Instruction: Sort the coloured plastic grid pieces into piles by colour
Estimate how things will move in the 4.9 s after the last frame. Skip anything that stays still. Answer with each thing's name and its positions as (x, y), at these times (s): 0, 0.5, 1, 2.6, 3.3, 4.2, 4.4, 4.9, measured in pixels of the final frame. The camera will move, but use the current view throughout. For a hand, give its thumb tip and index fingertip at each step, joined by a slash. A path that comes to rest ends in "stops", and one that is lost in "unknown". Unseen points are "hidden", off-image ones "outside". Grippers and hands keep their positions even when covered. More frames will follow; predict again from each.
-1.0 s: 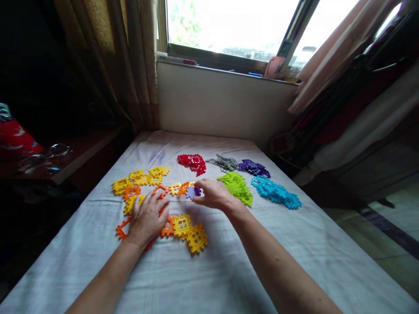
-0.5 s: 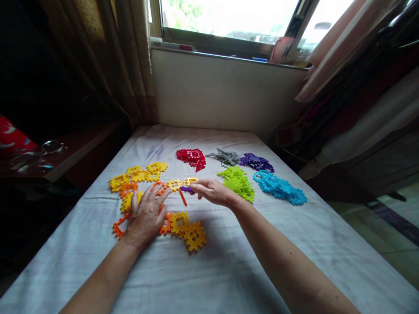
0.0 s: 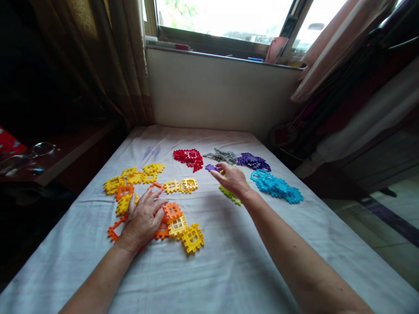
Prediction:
purple grid piece: (212, 168) (254, 157) hidden hidden hidden hidden hidden hidden
yellow open frame piece: hidden hidden hidden hidden (212, 215) (238, 213) (239, 214) (240, 216)
yellow window grid piece: hidden hidden hidden (132, 216) (129, 230) stops
left hand: (160, 209)/(167, 202) (163, 210)/(165, 200) (154, 202)/(158, 192) (137, 199)/(138, 189) unknown
right hand: (211, 172)/(213, 169) (256, 152)/(257, 157) (203, 212)/(200, 209) (202, 215)/(196, 207) (209, 216)/(208, 202) (236, 217)/(233, 206) (224, 223)/(220, 212) (212, 229)/(211, 227)

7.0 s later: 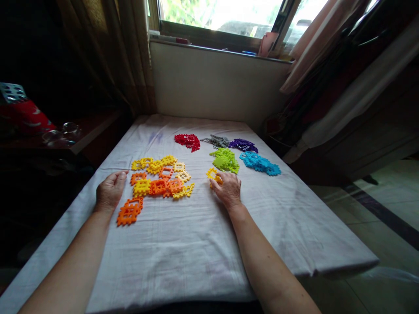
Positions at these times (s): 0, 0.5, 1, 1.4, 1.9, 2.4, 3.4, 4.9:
yellow window grid piece: (186, 190) (186, 190) (192, 192) (228, 179) (226, 182) hidden hidden hidden
yellow grid piece: hidden hidden (181, 191) (181, 191) (181, 191) (182, 191) (214, 178) hidden
yellow window grid piece: (184, 176) (184, 176) (184, 176) (184, 176) (184, 176) (184, 176) (184, 176) (212, 176)
right hand: (212, 180)/(215, 176) (193, 194)/(192, 185) (193, 197)/(196, 190) (223, 179)/(228, 178) (221, 179)/(223, 179) (178, 198)/(184, 188) (213, 181)/(215, 177) (214, 177)/(216, 174)

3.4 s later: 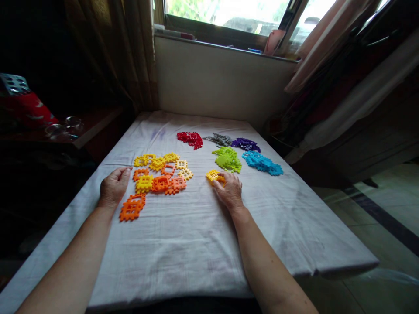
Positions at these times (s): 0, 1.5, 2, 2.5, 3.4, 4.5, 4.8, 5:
yellow window grid piece: (186, 174) (214, 175) hidden hidden hidden hidden hidden hidden
yellow window grid piece: (145, 182) (145, 182) (145, 182) (145, 182) (145, 182) (210, 176) hidden hidden
left hand: (128, 171)/(130, 169) (131, 172)/(132, 170) (131, 173)/(132, 170) (131, 173)/(133, 171) (131, 173)/(133, 171) (143, 193)/(142, 178) (143, 193)/(142, 180) (141, 183)/(136, 181)
right hand: (215, 179)/(217, 175) (217, 175)/(218, 172) (191, 172)/(191, 166) (182, 172)/(184, 166) (183, 181)/(183, 176) (210, 186)/(213, 179) stops

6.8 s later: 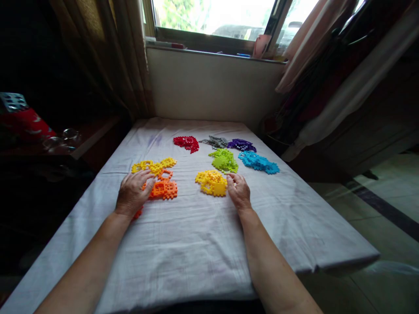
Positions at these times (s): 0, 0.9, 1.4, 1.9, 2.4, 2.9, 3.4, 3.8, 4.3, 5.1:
yellow grid piece: (168, 162) (178, 168) (199, 181) (197, 183) hidden hidden hidden hidden hidden hidden
solid yellow tile: (156, 168) (156, 168) (156, 168) (157, 172) (190, 168) (207, 179) (207, 179) hidden hidden hidden
yellow grid piece: hidden hidden (171, 161) (171, 161) (171, 161) (171, 161) (168, 160) (205, 173) (209, 176) hidden
solid yellow tile: hidden hidden hidden hidden hidden hidden hidden (173, 160) (173, 162) (204, 173)
left hand: (153, 181)/(155, 177) (174, 167)/(175, 168) (201, 179)/(199, 180) (155, 178)/(157, 169) (190, 175)/(187, 164) (197, 174)/(195, 165) (167, 164)/(163, 160) (205, 177)/(203, 169) (179, 165)/(175, 161) (209, 178)/(208, 169)
right hand: (229, 176)/(226, 175) (237, 170)/(231, 172) (234, 171)/(230, 174) (232, 172)/(228, 176) stops

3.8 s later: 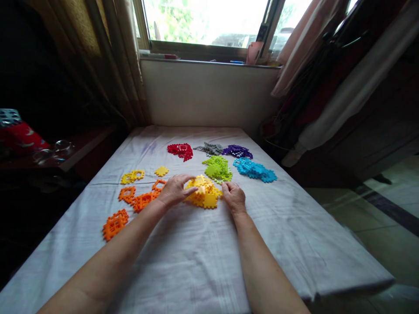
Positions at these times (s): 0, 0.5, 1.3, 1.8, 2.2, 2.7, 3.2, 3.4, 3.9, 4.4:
solid yellow tile: (162, 171) (163, 172) (196, 184) (202, 185) (202, 185) hidden hidden hidden hidden hidden
yellow open frame piece: (137, 174) (137, 174) (137, 174) (139, 175) (141, 176) (193, 180) (200, 187) (200, 187) (200, 187) hidden
yellow open frame piece: (128, 178) (128, 178) (128, 178) (128, 178) (128, 178) (128, 178) (128, 178) (131, 178) (159, 169) (200, 186)
left hand: (196, 188)/(195, 179) (170, 175)/(167, 170) (199, 189)/(199, 179) (155, 178)/(154, 169) (143, 180)/(141, 172) (194, 189)/(194, 176) (180, 183)/(179, 174) (143, 181)/(137, 173) (161, 176)/(157, 166) (200, 194)/(201, 179)

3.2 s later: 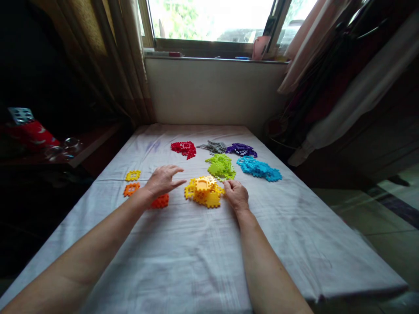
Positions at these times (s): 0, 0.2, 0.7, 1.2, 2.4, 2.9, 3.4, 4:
yellow open frame piece: (133, 175) (135, 175) (162, 166) (202, 183) hidden hidden hidden hidden
orange window grid piece: (120, 220) (120, 220) (120, 220) (120, 220) (120, 220) (120, 220) (134, 222) (151, 227)
orange open frame piece: (147, 199) (147, 199) (147, 199) hidden hidden hidden (151, 199) (157, 196)
left hand: (183, 180)/(181, 172) (147, 178)/(141, 170) (164, 173)/(161, 163) (203, 192)/(203, 177) (169, 198)/(168, 186) (159, 190)/(158, 181) (139, 185)/(144, 183) (143, 182)/(152, 180)
right hand: (225, 181)/(222, 186) (225, 182)/(222, 185) (225, 182)/(222, 186) (220, 182)/(220, 181) (180, 172)/(190, 157) (183, 174)/(188, 162) (159, 211)/(160, 192) (171, 209)/(168, 197)

